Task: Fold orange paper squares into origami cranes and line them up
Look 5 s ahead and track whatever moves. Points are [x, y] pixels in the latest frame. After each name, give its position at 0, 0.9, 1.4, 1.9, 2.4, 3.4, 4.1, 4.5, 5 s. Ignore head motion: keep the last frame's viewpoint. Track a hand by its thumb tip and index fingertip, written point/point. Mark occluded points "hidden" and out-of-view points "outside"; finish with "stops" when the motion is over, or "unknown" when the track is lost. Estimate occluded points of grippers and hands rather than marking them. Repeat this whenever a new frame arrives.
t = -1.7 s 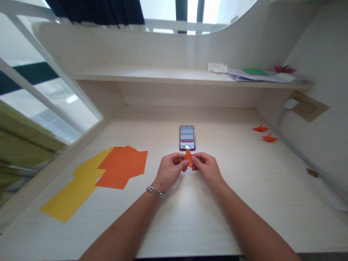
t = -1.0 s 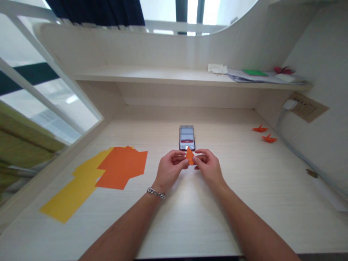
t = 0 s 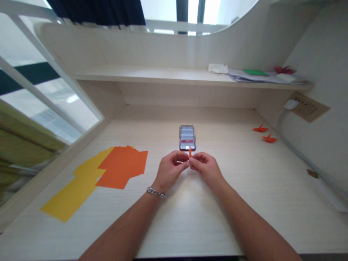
left hand: [191, 163]/[189, 158] [190, 162]/[188, 160] [190, 164]/[189, 163] [191, 162]/[190, 162] [191, 163]/[190, 160] [190, 164]/[188, 163] [189, 164]/[187, 163] [189, 161]/[187, 159] [186, 158]/[187, 157]

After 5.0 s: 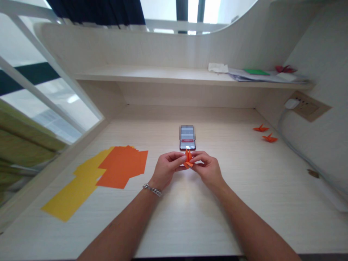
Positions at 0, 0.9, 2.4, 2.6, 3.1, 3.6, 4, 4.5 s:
right hand: [190, 165]/[190, 163] [191, 164]/[189, 160] [190, 163]/[193, 156] [190, 162]/[193, 156] [191, 162]/[194, 155] [191, 159]/[194, 157] [191, 160]/[192, 159] [187, 167]/[191, 159]

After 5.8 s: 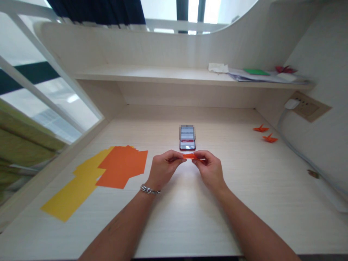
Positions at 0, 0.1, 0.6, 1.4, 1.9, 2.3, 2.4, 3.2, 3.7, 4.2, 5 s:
left hand: [185, 161]/[183, 158] [185, 160]/[182, 159] [184, 157]/[180, 157] [185, 156]/[183, 153] [187, 159]/[186, 155] [185, 155]/[186, 151] [186, 157]/[186, 151] [187, 161]/[188, 156] [187, 159]/[184, 151] [187, 158]/[182, 156] [187, 159]/[186, 157]
right hand: [194, 160]/[194, 155] [193, 160]/[194, 155] [191, 161]/[193, 156] [191, 160]/[194, 156] [189, 162]/[192, 158] [191, 160]/[193, 157] [191, 160]/[193, 157] [191, 163]/[190, 162] [190, 162]/[192, 156] [190, 163]/[191, 157] [192, 161]/[191, 154]

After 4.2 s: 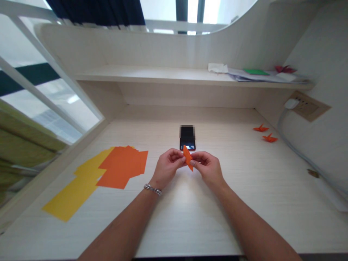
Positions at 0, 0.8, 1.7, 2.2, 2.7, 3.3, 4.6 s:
left hand: [187, 158]/[183, 156] [187, 159]/[186, 157] [188, 161]/[187, 157] [188, 161]/[187, 158] [189, 162]/[189, 159] [185, 160]/[183, 156] [190, 162]/[187, 158]
right hand: [190, 163]/[191, 157] [193, 160]/[191, 154] [191, 162]/[192, 158] [190, 162]/[191, 160] [192, 160]/[192, 156] [189, 167]/[188, 166] [193, 159]/[196, 157]

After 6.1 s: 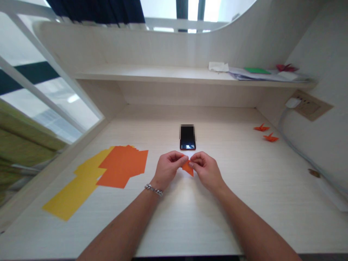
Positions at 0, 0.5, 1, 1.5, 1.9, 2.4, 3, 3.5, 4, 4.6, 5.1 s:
partly folded orange origami paper: [188, 167] [190, 163] [191, 160] [190, 158] [190, 159] [190, 160] [190, 160] [189, 162] [188, 164] [188, 160] [188, 160]
left hand: [188, 159]/[187, 159] [191, 160]/[190, 156] [191, 162]/[186, 155] [190, 162]/[186, 156] [191, 163]/[188, 156] [189, 163]/[189, 161] [188, 163]/[189, 161] [190, 161]/[189, 156] [192, 166]/[190, 161] [190, 161]/[187, 158] [190, 161]/[186, 156]
right hand: [189, 164]/[191, 161] [191, 161]/[194, 159] [193, 158]/[196, 155] [193, 160]/[195, 157] [191, 162]/[194, 158] [191, 163]/[193, 160] [190, 164]/[194, 160] [190, 162]/[194, 158] [190, 162]/[192, 159] stops

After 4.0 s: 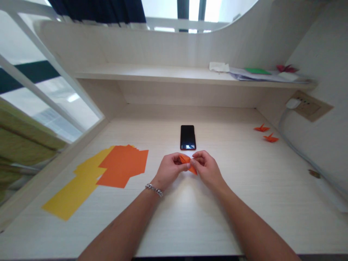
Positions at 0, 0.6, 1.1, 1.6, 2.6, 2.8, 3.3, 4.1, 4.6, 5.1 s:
left hand: [192, 165]/[191, 161] [190, 161]/[188, 158] [190, 160]/[187, 156] [190, 161]/[187, 158] [190, 163]/[187, 161] [191, 163]/[188, 157] [191, 163]/[188, 159] [191, 165]/[188, 158] [188, 161]/[187, 156] [183, 152]/[184, 150]
right hand: [190, 162]/[193, 159] [192, 161]/[192, 158] [192, 161]/[191, 158] [194, 160]/[193, 160] [193, 162]/[193, 162] [193, 162]/[194, 162] [191, 163]/[195, 162] [192, 164]/[192, 161] [194, 161]/[193, 161] [195, 157]/[194, 158]

